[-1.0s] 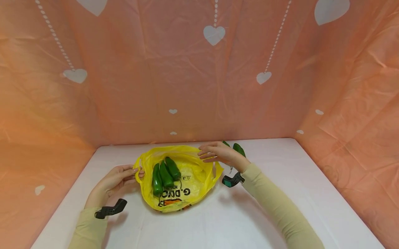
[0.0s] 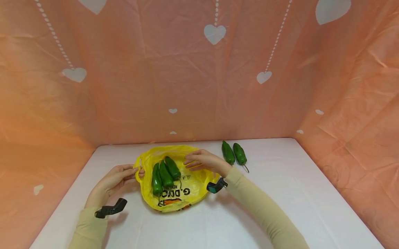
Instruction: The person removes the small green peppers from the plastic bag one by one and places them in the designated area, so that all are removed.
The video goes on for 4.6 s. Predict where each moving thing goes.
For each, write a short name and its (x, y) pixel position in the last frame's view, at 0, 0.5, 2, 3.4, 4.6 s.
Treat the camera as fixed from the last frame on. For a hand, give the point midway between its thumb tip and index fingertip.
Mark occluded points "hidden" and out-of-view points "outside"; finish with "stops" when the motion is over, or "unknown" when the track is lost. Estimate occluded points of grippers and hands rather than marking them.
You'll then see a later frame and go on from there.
right hand: (183, 158) (181, 158) (173, 166) stops

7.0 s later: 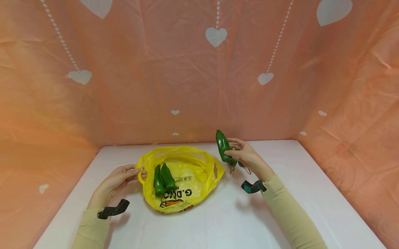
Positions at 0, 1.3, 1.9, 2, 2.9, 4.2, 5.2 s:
small green pepper: (223, 146) (245, 148) (251, 151) (251, 151) (250, 154) stops
right hand: (223, 146) (248, 149) (253, 152) (253, 152) (252, 154) (250, 153) (254, 151)

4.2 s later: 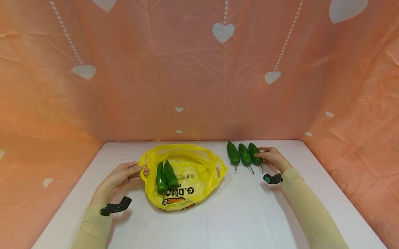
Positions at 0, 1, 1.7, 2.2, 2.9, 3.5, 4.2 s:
right hand: (254, 152) (257, 151) (262, 141) (254, 140) (238, 140) (223, 142) (207, 143)

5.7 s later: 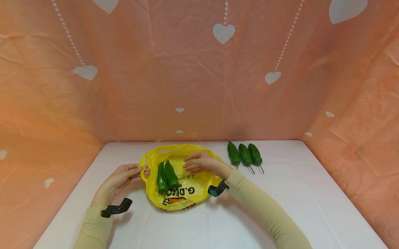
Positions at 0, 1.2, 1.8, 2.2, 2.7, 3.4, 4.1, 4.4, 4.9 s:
right hand: (183, 162) (174, 171) (171, 171) (170, 172) (168, 173) (169, 173) (170, 175) stops

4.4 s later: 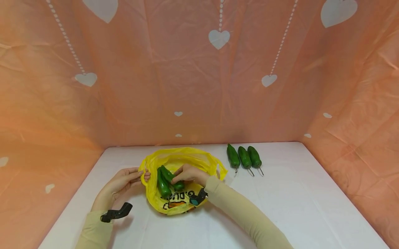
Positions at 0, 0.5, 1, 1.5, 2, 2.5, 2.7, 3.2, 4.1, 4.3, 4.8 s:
small green pepper: (172, 178) (173, 177) (176, 177) (176, 177) (178, 174) (185, 167) (188, 165) (204, 160) (244, 149) (250, 147) (260, 146)
right hand: (169, 180) (171, 179) (173, 178) (174, 178) (177, 174) (183, 168) (187, 166) (202, 159) (243, 148) (249, 147) (259, 146)

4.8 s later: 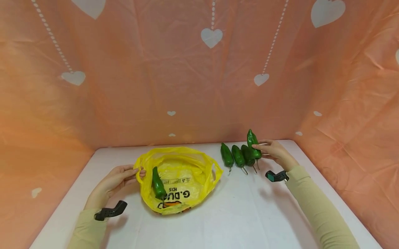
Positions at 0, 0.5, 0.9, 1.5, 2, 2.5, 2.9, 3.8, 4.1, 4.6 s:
small green pepper: (254, 145) (258, 146) (258, 147) (260, 152) (258, 153) stops
right hand: (253, 145) (256, 146) (257, 146) (258, 150) (257, 153) (256, 153) (256, 153) (262, 146) (265, 141) (254, 140)

